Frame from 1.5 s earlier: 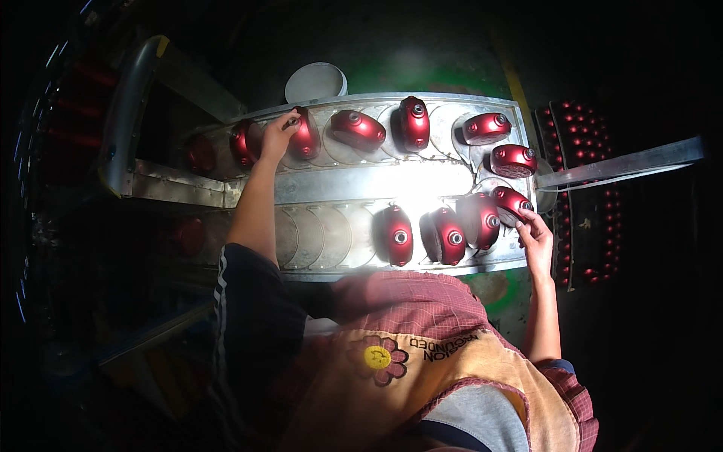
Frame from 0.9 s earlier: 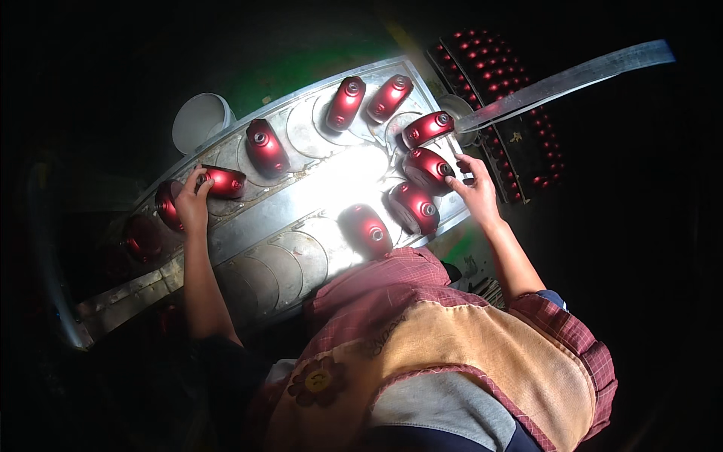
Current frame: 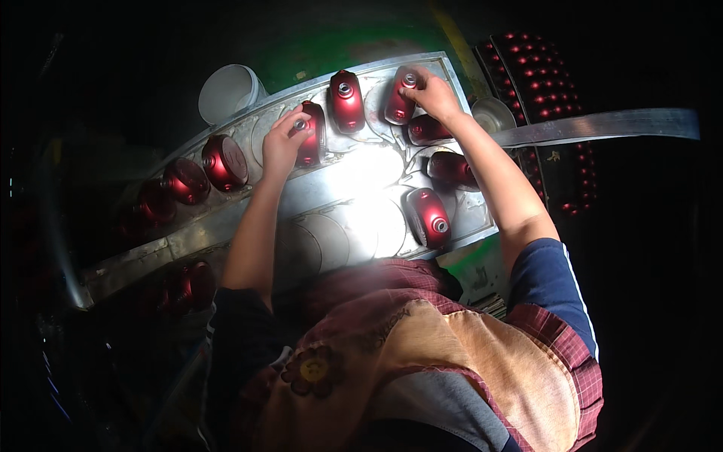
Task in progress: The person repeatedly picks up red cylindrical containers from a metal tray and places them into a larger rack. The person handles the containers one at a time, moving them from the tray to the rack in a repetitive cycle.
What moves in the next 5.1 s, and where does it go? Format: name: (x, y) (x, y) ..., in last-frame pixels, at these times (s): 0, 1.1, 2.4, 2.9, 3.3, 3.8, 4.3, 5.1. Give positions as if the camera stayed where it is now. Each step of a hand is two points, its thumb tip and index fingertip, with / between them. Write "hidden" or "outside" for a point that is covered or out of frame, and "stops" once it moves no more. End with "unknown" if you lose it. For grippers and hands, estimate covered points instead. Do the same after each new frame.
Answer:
red metal container: (308, 133) (207, 154) (207, 154) (207, 154) hidden hidden hidden hidden
red metal container: (346, 101) (284, 127) (224, 163) (224, 163) hidden hidden hidden hidden
red metal container: (401, 96) (335, 104) (277, 141) (277, 141) (277, 141) hidden hidden hidden
red metal container: (429, 129) (429, 129) (340, 119) (337, 124) (337, 124) hidden hidden hidden
red metal container: (428, 217) (428, 217) (434, 82) (432, 93) (432, 93) hidden hidden hidden
left hand: (309, 133)/(304, 117) (284, 120)/(284, 106) (367, 150)/(357, 124) (513, 221)/(516, 208) (565, 235)/(566, 228) (597, 212)/(597, 211) (610, 179)/(610, 180) (582, 165)/(579, 161)
right hand: (400, 90)/(406, 73) (347, 103)/(347, 81) (440, 68)/(437, 51) (517, 183)/(517, 164) (566, 227)/(567, 216) (600, 223)/(601, 222) (597, 247)/(597, 245) (618, 209)/(616, 207)

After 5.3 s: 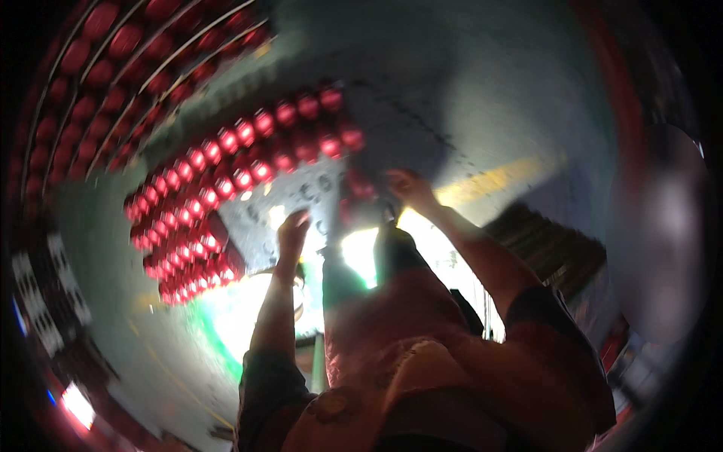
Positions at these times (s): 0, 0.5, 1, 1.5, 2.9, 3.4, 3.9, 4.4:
red metal container: (306, 149) (303, 143) (298, 159) (290, 317) (266, 299) (273, 238) stops
red metal container: (351, 138) (352, 129) (381, 126) (326, 258) (291, 259) (315, 227) (306, 230) (306, 230)
red metal container: hidden (284, 154) (284, 154) (284, 154) (284, 154) (284, 154) (291, 152) (282, 190)
red metal container: (330, 145) (330, 145) (330, 145) (330, 145) (330, 145) (330, 145) (334, 138) (342, 153)
left hand: (307, 225)/(305, 214) (320, 153)/(312, 134) (312, 173)/(304, 152) (281, 333)/(271, 317) (261, 308)/(254, 299) (285, 246)/(278, 235) (296, 171)/(292, 153) (272, 200)/(259, 182)
right hand: (385, 188)/(383, 170) (351, 144)/(343, 124) (390, 131)/(397, 108) (335, 239)/(326, 231) (294, 252)/(290, 238) (311, 239)/(304, 229) (322, 152)/(319, 134) (347, 159)/(353, 135)

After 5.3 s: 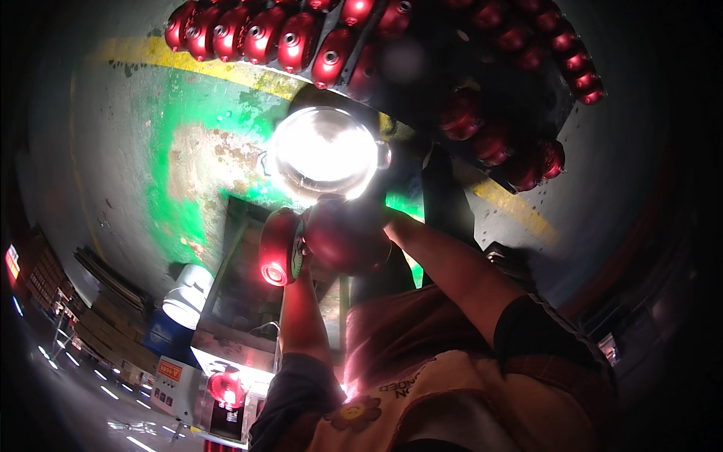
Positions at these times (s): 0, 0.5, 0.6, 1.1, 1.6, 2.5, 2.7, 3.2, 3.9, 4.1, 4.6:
red metal container: (282, 245) (292, 236) (308, 212) (421, 92) (428, 99) stops
red metal container: (345, 235) (389, 226) (450, 198) (547, 116) hidden hidden (537, 122) stops
red metal container: hidden hidden hidden (509, 34) (509, 34) (418, 120) (335, 210) (283, 254) (340, 159) (460, 64) (481, 59)
red metal container: hidden hidden hidden (538, 53) (538, 53) (549, 85) (503, 153) (357, 242) (507, 123) (531, 88) (520, 86)
left hand: (265, 232)/(277, 207) (276, 224)/(289, 204) (292, 206)/(297, 188) (425, 107)/(430, 88) (472, 90)/(487, 76) (418, 125)/(392, 82) (307, 205)/(315, 175) (271, 237)/(287, 218) (302, 154)/(321, 117) (456, 65)/(448, 26) (487, 79)/(501, 61)
right hand: (334, 207)/(318, 205) (404, 192)/(387, 185) (468, 175)/(455, 160) (546, 118)/(559, 110) (533, 104)/(551, 83) (560, 94)/(567, 82) (532, 145)/(520, 118) (339, 212)/(319, 209) (542, 120)/(531, 101) (541, 95)/(556, 84) (506, 92)/(519, 73)

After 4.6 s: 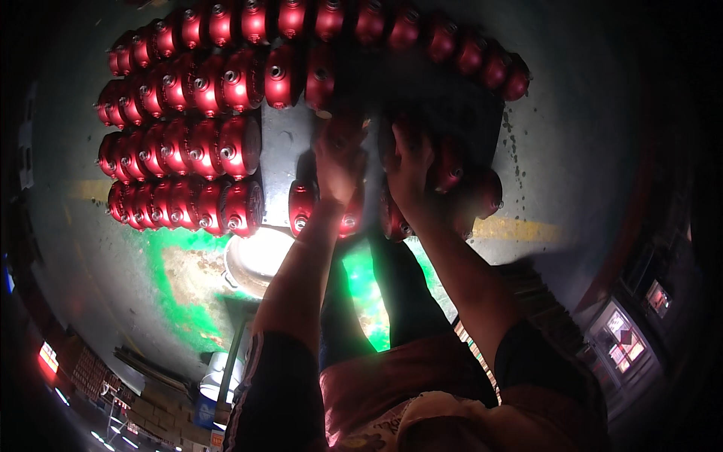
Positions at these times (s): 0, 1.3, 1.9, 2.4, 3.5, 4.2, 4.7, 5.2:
red metal container: (303, 208) (303, 208) (303, 208) (303, 208) (303, 208) (261, 215) (277, 335) (272, 343)
red metal container: (342, 138) (294, 136) stops
red metal container: (404, 138) (347, 150) stops
red metal container: (281, 76) (258, 326) (261, 354) (240, 302) (290, 131) (269, 119) (300, 263) (291, 318)
red metal container: (321, 79) (301, 287) (285, 356) (362, 268) (481, 134) hidden hidden hidden
left hand: (359, 156)/(362, 129) (253, 310)/(250, 299) (261, 332)/(256, 333) (208, 307)/(211, 281) (276, 193)/(269, 176) (270, 238)/(256, 225) (250, 339)/(257, 320) (251, 340)/(260, 324)
right hand: (391, 153)/(394, 125) (302, 259)/(290, 243) (265, 345)/(258, 342) (375, 250)/(367, 220) (470, 131)/(479, 112) (247, 148)/(238, 124) (295, 247)/(288, 235) (292, 327)/(272, 309)

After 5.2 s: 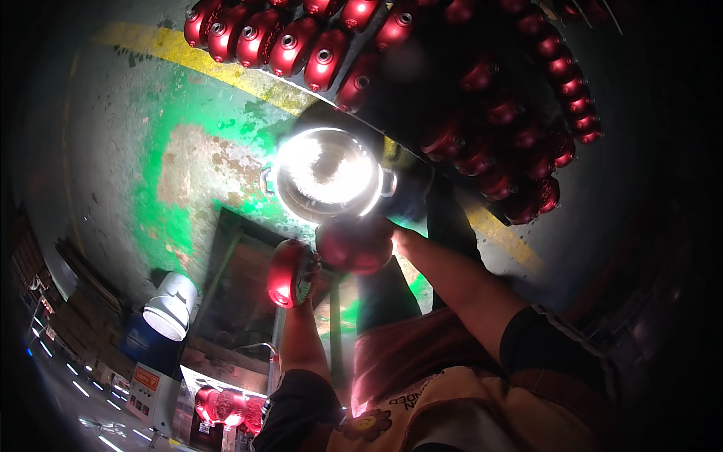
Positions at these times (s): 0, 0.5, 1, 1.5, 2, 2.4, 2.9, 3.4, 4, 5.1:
red metal container: (442, 140) (442, 140) (442, 140) (442, 140) (442, 140) (442, 140) (420, 130) (471, 287) outside outside
red metal container: (472, 156) (472, 156) (472, 156) (472, 156) (472, 156) (472, 156) (464, 152) (533, 291) (422, 409) outside
red metal container: (291, 273) (304, 275) (365, 196) (418, 116) (452, 120) (463, 123) hidden hidden hidden outside
red metal container: (355, 243) (379, 212) (428, 71) (432, 71) (435, 68) (435, 68) (435, 68) (435, 68) hidden hidden
red metal container: hidden hidden hidden (512, 178) (512, 178) (514, 175) hidden hidden outside outside
left hand: (276, 261)/(300, 243) (287, 263)/(307, 245) (339, 204)/(328, 181) (412, 135)/(398, 125) (399, 138)/(407, 130) (411, 136)/(419, 121) (423, 149)/(431, 138) (433, 306)/(454, 300) outside (252, 435)/(246, 433)
right hand: (348, 255)/(331, 227) (387, 198)/(370, 179) (426, 74)/(445, 46) (423, 97)/(428, 69) (507, 192)/(513, 183) (486, 172)/(492, 162) (469, 170)/(467, 159) (530, 321)/(536, 308) (440, 417)/(433, 419) (262, 442)/(257, 441)

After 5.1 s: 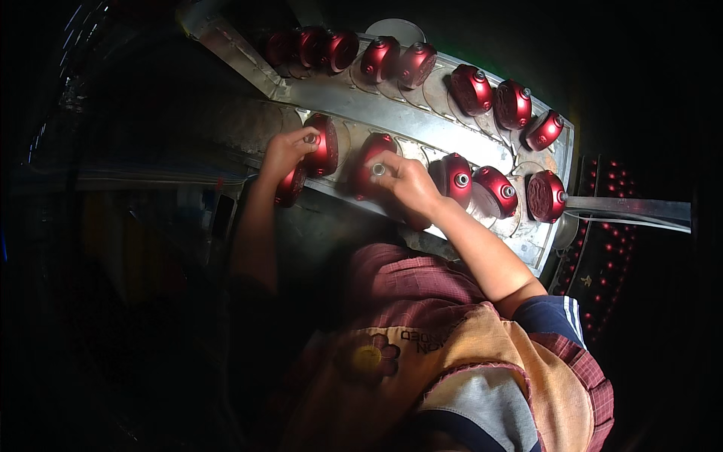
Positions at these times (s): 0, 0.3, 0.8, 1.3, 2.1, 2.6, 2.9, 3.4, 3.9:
red metal container: (320, 145) (356, 152) (578, 235) stops
red metal container: (374, 166) (398, 171) (595, 249) stops
red metal container: (289, 184) (317, 178) (377, 180) (615, 259) stops
red metal container: (416, 212) (437, 211) (511, 221) (642, 231) (642, 231) (642, 231) (642, 231) (639, 166) (622, 160)
red metal container: (454, 181) (454, 181) (454, 181) (552, 228) (578, 219) (585, 192) (599, 163) (541, 116) (541, 116)
red metal container: (495, 191) (495, 191) (495, 191) (495, 191) (495, 191) (632, 179) (633, 163) (609, 135) (599, 121)
red metal container: (512, 104) (512, 104) (512, 104) (512, 104) (497, 89) (515, 74) (515, 74) hidden hidden
left hand: (315, 150)/(319, 137) (347, 154)/(353, 143) (373, 144)/(376, 129) (426, 101)/(424, 84) (465, 64)/(473, 51) (584, 154)/(589, 142) (567, 125)/(571, 117) (537, 109)/(536, 82) (518, 99)/(514, 70)
right hand: (379, 183)/(373, 169) (392, 180)/(388, 167) (479, 182)/(482, 168) (549, 241)/(571, 228) (569, 236)/(584, 214) (581, 210)/(587, 184) (591, 170)/(604, 163) (573, 136)/(592, 135) (562, 121)/(577, 121)

